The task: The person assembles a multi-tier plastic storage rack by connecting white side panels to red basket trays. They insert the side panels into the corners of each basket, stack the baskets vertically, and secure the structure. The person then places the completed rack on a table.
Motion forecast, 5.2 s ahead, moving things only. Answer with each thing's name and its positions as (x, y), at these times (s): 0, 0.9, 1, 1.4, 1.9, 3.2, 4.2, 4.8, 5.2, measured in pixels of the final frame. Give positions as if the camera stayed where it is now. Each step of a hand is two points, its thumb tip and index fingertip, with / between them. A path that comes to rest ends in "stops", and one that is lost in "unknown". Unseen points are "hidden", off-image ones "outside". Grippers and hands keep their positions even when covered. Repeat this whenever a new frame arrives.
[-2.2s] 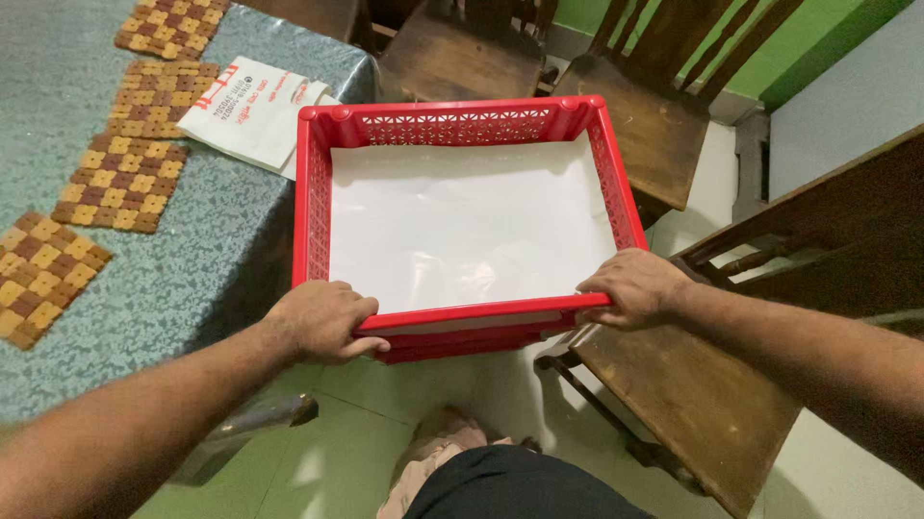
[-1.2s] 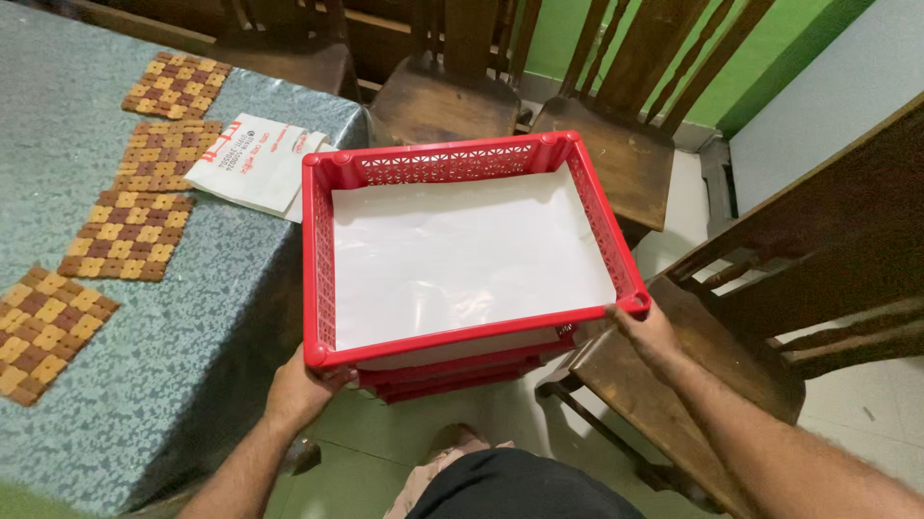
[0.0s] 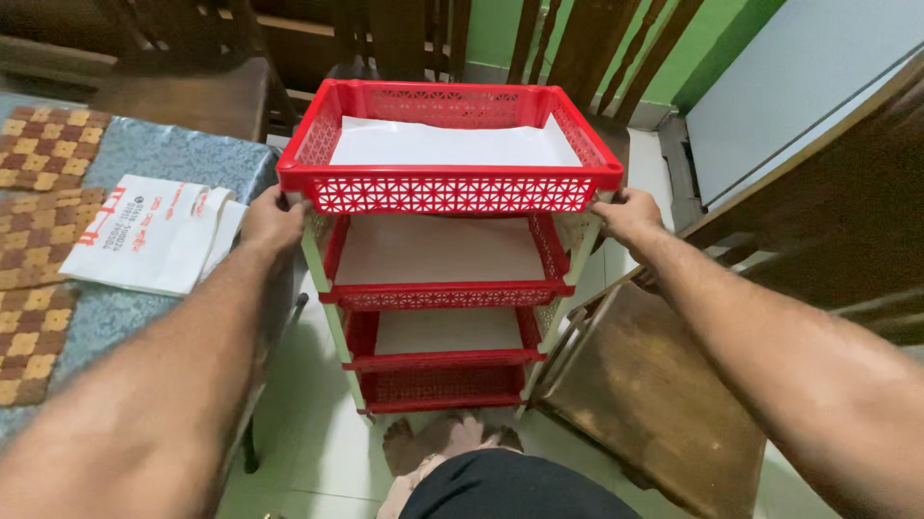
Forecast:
red and white plastic storage rack: (448, 238) (455, 212) (452, 212) (451, 218) (457, 224) (446, 282) (446, 282) (446, 282) (465, 263)
left hand: (308, 204)/(294, 192) (343, 119)/(331, 110) (342, 116)/(331, 106) (350, 116)/(334, 110) (356, 173)/(349, 186) (241, 205)/(264, 297) (272, 342)/(297, 441) (353, 266)/(352, 292) (369, 207)/(327, 193)
right hand: (590, 205)/(600, 206) (584, 154)/(598, 156) (581, 155)/(598, 157) (582, 161)/(599, 163) (576, 204)/(583, 220) (609, 242)/(586, 321) (634, 331)/(621, 412) (583, 296)/(587, 316) (586, 255)/(601, 264)

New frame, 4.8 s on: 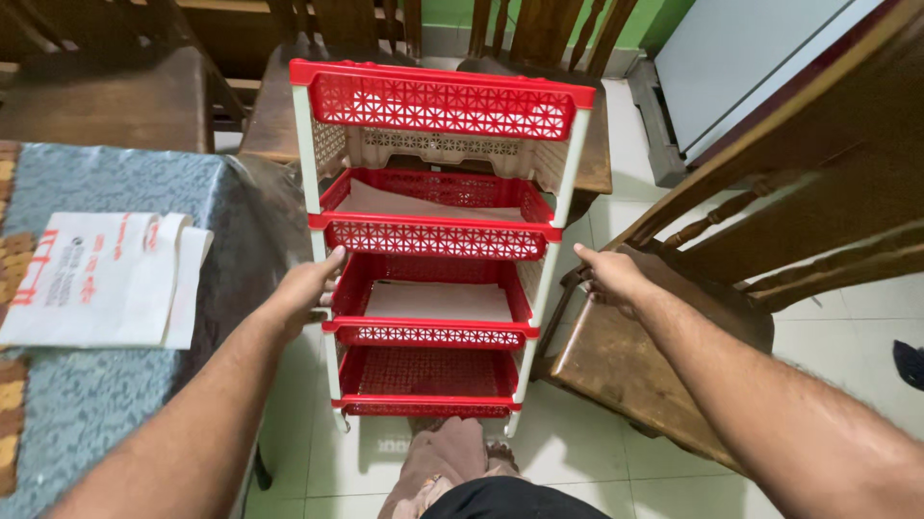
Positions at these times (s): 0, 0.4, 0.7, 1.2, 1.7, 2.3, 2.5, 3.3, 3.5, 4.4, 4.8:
red and white plastic storage rack: (437, 252) (454, 230) (454, 221) (457, 206) (435, 167) (371, 123) (332, 82) outside outside outside outside
left hand: (341, 250)/(344, 276) (347, 185)/(301, 176) (339, 161)/(334, 149) (334, 158)/(329, 141) (249, 87)/(248, 73) outside outside unknown
right hand: (578, 249)/(585, 269) (576, 207)/(592, 215) (587, 202)/(589, 204) (597, 192)/(594, 183) (621, 126)/(612, 112) outside outside outside unknown

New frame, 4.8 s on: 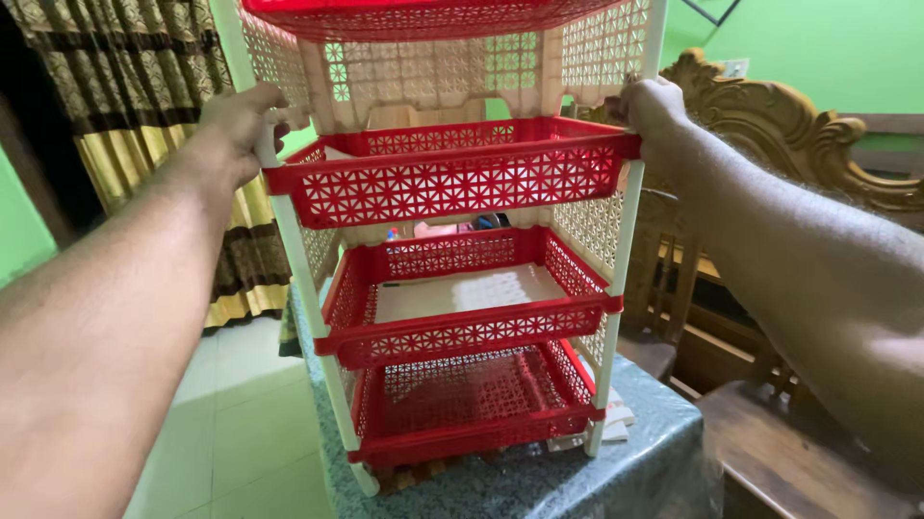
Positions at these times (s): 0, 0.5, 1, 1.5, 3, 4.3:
red and white plastic storage rack: (455, 202) (444, 206) (434, 223) (197, 455) stops
left hand: (274, 89)/(280, 97) (261, 130)/(244, 136) (259, 273)/(266, 278) (98, 352)/(149, 393) unknown
right hand: (627, 99)/(623, 86) (593, 118)/(596, 119) (611, 210)/(603, 214) (692, 235)/(650, 331) unknown

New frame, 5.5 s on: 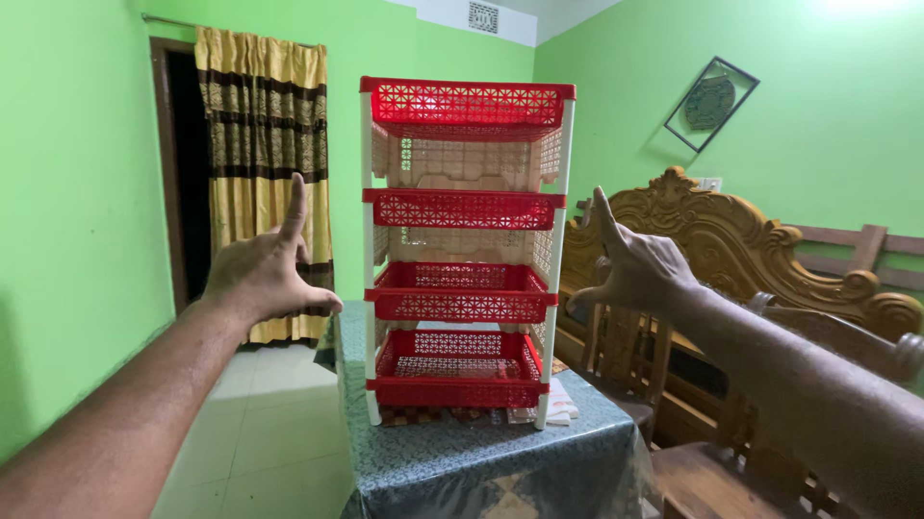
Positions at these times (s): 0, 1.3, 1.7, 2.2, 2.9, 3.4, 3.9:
left hand: (342, 317)/(290, 180) (278, 212)/(285, 303) (278, 207)/(291, 299) (265, 182)/(282, 281) (275, 192)/(293, 287) (286, 202)/(301, 293) (296, 229)/(313, 316)
right hand: (571, 310)/(606, 187) (641, 212)/(640, 296) (645, 194)/(640, 280) (651, 173)/(643, 264) (647, 188)/(638, 281) (640, 197)/(635, 287) (610, 242)/(622, 322)

